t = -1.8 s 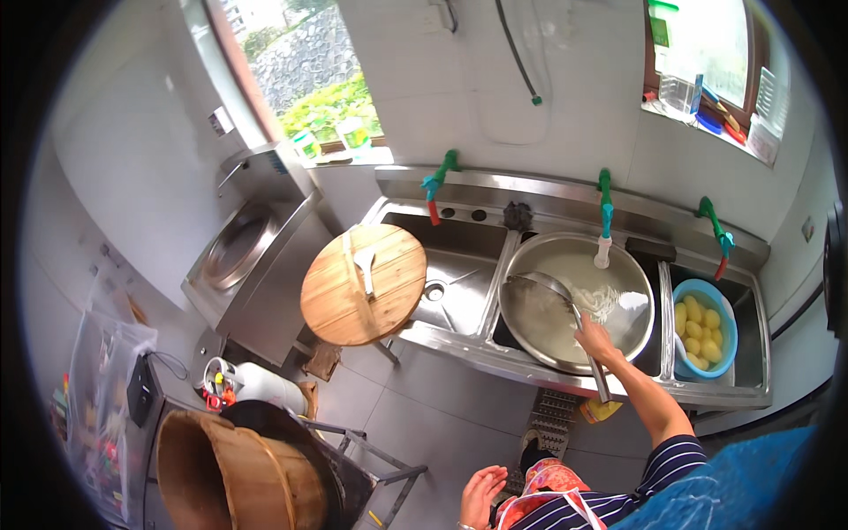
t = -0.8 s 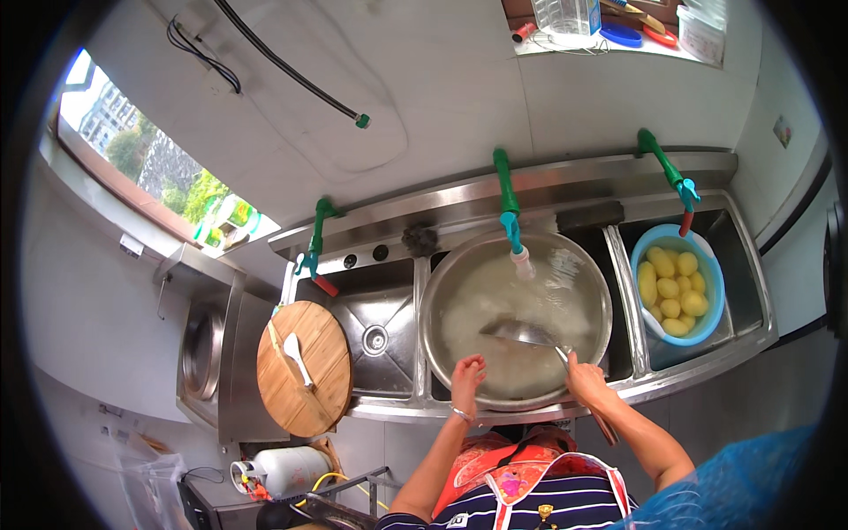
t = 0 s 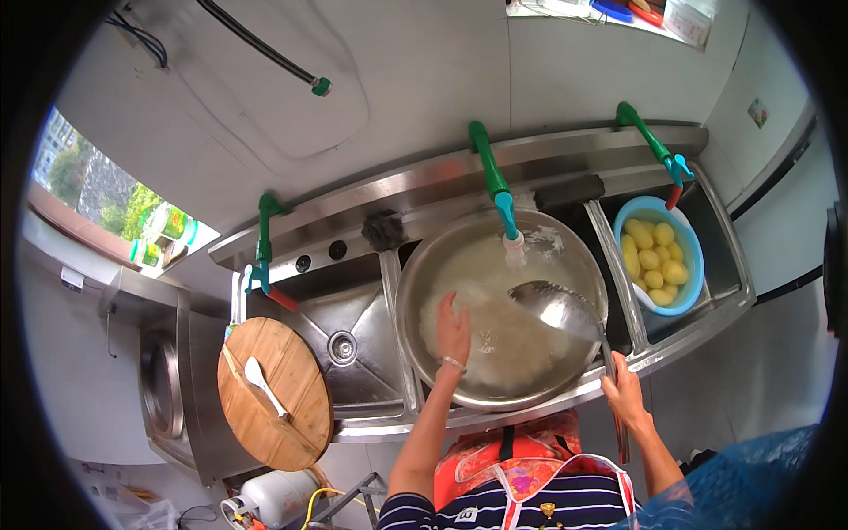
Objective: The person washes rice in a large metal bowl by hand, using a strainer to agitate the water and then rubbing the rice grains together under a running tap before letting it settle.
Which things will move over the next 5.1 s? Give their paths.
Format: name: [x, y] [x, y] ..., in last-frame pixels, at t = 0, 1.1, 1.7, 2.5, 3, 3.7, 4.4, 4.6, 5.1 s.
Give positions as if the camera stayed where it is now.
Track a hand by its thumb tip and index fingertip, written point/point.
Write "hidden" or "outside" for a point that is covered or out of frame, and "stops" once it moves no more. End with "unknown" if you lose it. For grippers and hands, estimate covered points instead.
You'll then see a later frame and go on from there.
long-handled metal strainer: [562, 313] [565, 291] [608, 287] [609, 295] [603, 302] [604, 291] [608, 330] [606, 296] [605, 302]
white rice: [493, 331] [485, 319] [487, 316] [507, 321] [483, 285] [481, 303] [479, 325] [490, 321] [490, 329]
left hand: [464, 308]/[452, 294] [517, 314]/[517, 294] [530, 274]/[518, 249] [560, 301]/[556, 275] [509, 318]/[513, 300] [555, 312]/[559, 298] [525, 314]/[529, 301] [523, 321]/[525, 305] [533, 360]/[541, 336]
right hand: [606, 378]/[611, 356] [594, 356]/[602, 340] [620, 360]/[620, 352] [609, 371]/[609, 362] [599, 367]/[601, 355] [601, 364]/[605, 349] [597, 370]/[598, 358] [614, 368]/[613, 358] [618, 375]/[618, 365]

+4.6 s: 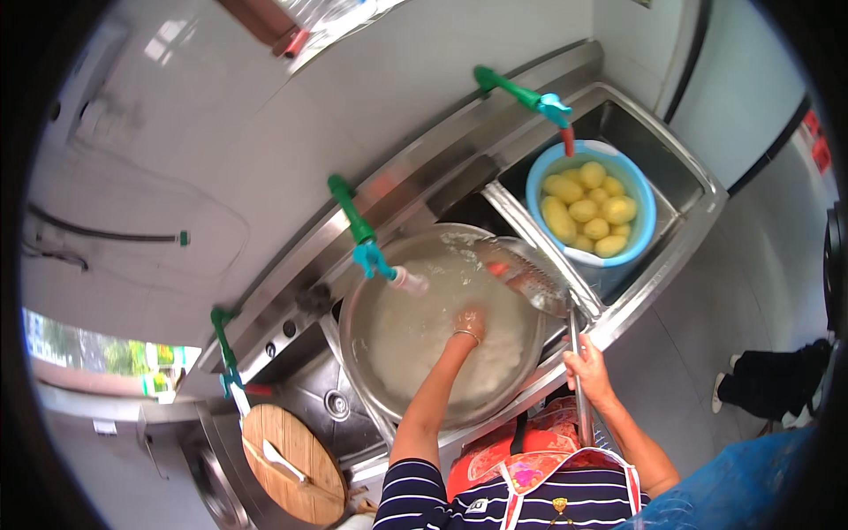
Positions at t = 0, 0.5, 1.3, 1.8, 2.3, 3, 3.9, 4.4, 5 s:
long-handled metal strainer: [533, 284] [529, 291] [528, 286] [521, 285] [461, 319] [422, 379] [299, 420] [265, 480] [288, 488]
white rice: [450, 338] [454, 345] [444, 351] [454, 342] [434, 346] [439, 355] [470, 305] [451, 296] [434, 291]
left hand: [482, 325]/[479, 309] [506, 358]/[507, 331] [511, 329]/[508, 306] [525, 334]/[522, 325] [482, 331]/[482, 329] [432, 335]/[410, 312] [456, 324]/[441, 312] [464, 326]/[451, 317] [458, 321]/[448, 314]
right hand: [567, 355]/[566, 342] [575, 359]/[574, 347] [577, 355]/[575, 344] [578, 347]/[572, 342] [538, 335]/[522, 356] [529, 381]/[508, 409] [403, 413]/[404, 409] [313, 460]/[301, 450] [326, 466]/[313, 463]

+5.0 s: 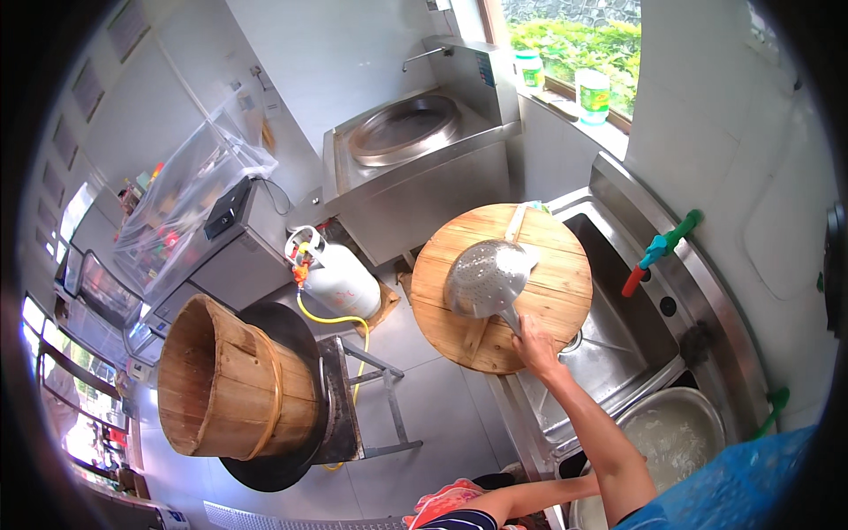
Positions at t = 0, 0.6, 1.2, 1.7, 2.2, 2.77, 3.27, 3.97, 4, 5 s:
white rice: [662, 450] [644, 487] [627, 484] [611, 484] [617, 484] [600, 471] [607, 478] [638, 446] [636, 445] [608, 477]
left hand: [630, 470]/[639, 461] [619, 481]/[630, 468] [628, 447]/[643, 423] [637, 433]/[622, 410] [647, 442]/[631, 420] [608, 440]/[603, 434] [620, 431]/[618, 426] [646, 425]/[647, 412] [645, 423]/[646, 411] [627, 436]/[627, 431]
right hand: [517, 336]/[522, 319] [599, 388]/[607, 371] [673, 499]/[680, 493] [671, 479]/[668, 479] [663, 475]/[655, 478] [650, 465]/[645, 469] [636, 463]/[641, 455] [661, 425]/[667, 415] [659, 424]/[664, 414] [650, 466]/[639, 467]

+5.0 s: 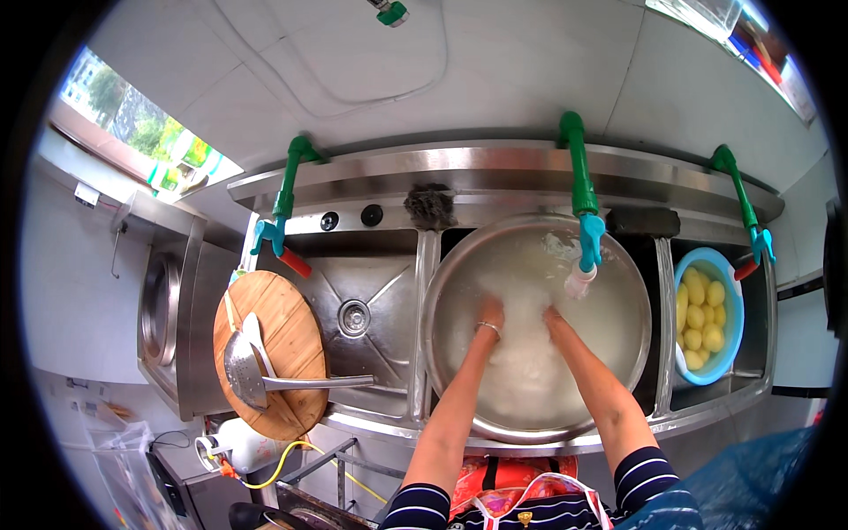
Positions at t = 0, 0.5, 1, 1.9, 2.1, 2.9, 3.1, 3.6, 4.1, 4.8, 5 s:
white rice: [526, 344] [527, 343] [536, 351] [534, 367] [524, 364] [512, 357] [492, 360] [515, 363] [523, 363] [537, 371] [539, 372]
left hand: [497, 305]/[495, 300] [510, 311]/[503, 290] [532, 369]/[528, 345] [516, 345]/[513, 340] [493, 329]/[490, 320] [470, 335]/[465, 321] [452, 335]/[444, 332] [485, 327]/[477, 321] [510, 351]/[490, 327] [518, 360]/[504, 349] [520, 359]/[513, 360]
right hand: [544, 301]/[541, 307] [534, 276]/[530, 263] [551, 273]/[551, 265] [535, 332]/[533, 322] [527, 327]/[521, 322] [519, 303]/[515, 298] [494, 311]/[489, 304] [515, 319]/[518, 309] [535, 334]/[531, 315] [571, 346]/[570, 334] [570, 341]/[566, 336]

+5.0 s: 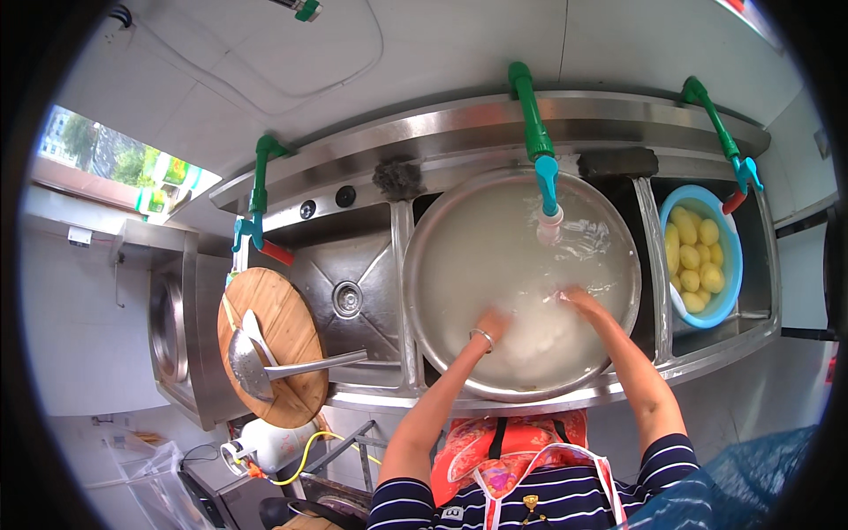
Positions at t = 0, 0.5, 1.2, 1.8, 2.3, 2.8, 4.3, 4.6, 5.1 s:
white rice: [533, 329] [524, 326] [523, 330] [522, 332] [534, 330] [546, 300] [544, 327] [545, 334] [541, 344]
left hand: [510, 319]/[505, 321] [503, 299]/[497, 288] [487, 340]/[466, 327] [486, 331]/[475, 334] [497, 331]/[488, 336] [517, 306]/[507, 308] [508, 324]/[506, 332] [518, 327]/[523, 336] [530, 318]/[540, 328]
right hand: [559, 293]/[555, 289] [531, 299]/[529, 288] [527, 273]/[532, 268] [528, 285]/[522, 272] [581, 299]/[595, 283] [571, 279]/[578, 269] [581, 315]/[590, 313] [564, 316]/[562, 319] [540, 312]/[537, 319]

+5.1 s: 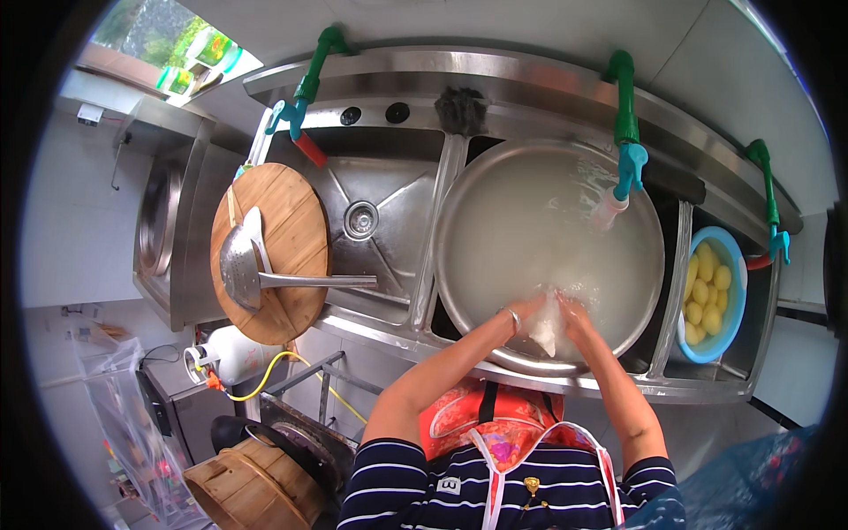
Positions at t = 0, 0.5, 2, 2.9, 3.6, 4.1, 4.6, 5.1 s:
white rice: [546, 322] [546, 314] [535, 312] [548, 305] [547, 316] [540, 329] [543, 326] [553, 306]
left hand: [545, 293]/[548, 306] [535, 294]/[534, 304] [526, 301]/[519, 301] [505, 310]/[489, 291] [528, 310]/[516, 316] [535, 306]/[530, 317] [527, 305]/[518, 308] [532, 293]/[534, 296]
right hand: [556, 291]/[549, 296] [554, 284]/[547, 285] [532, 313]/[537, 303] [610, 275]/[614, 273] [585, 318]/[581, 310] [562, 324]/[558, 313] [557, 310]/[551, 307] [569, 301]/[566, 300]

